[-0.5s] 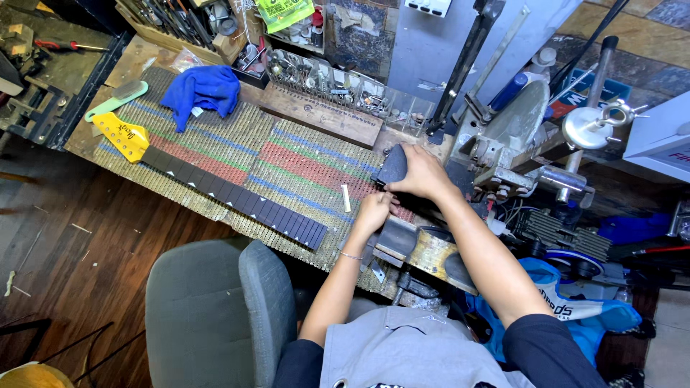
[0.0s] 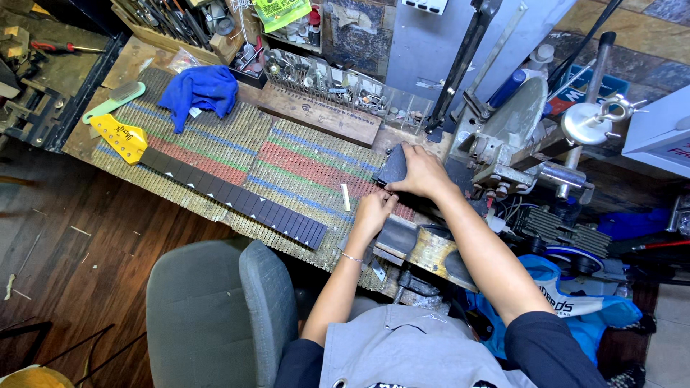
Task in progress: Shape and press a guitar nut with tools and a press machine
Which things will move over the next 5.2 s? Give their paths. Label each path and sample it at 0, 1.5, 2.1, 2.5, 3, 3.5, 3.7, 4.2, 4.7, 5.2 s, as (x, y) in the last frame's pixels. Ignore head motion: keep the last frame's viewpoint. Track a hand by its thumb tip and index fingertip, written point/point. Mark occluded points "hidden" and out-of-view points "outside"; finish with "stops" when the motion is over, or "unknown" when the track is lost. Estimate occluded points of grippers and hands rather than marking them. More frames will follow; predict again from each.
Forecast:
right hand: (388, 188)/(403, 144) (411, 140)/(411, 133) (385, 177)/(398, 141) (391, 191)/(397, 144) stops

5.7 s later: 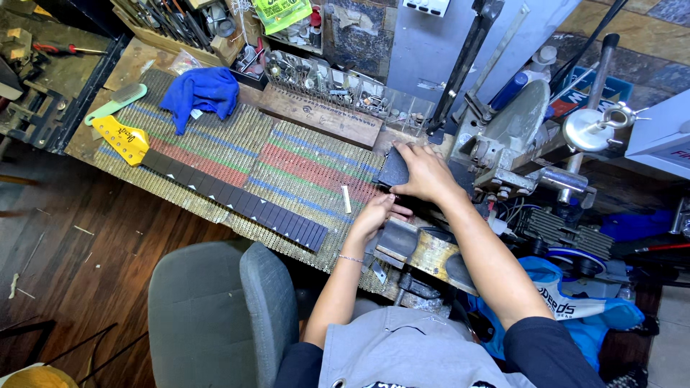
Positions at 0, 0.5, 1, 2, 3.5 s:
right hand: (393, 191)/(396, 144) (393, 191)/(395, 144) (394, 189)/(396, 142) (392, 179)/(398, 138) (454, 260)/(456, 248)

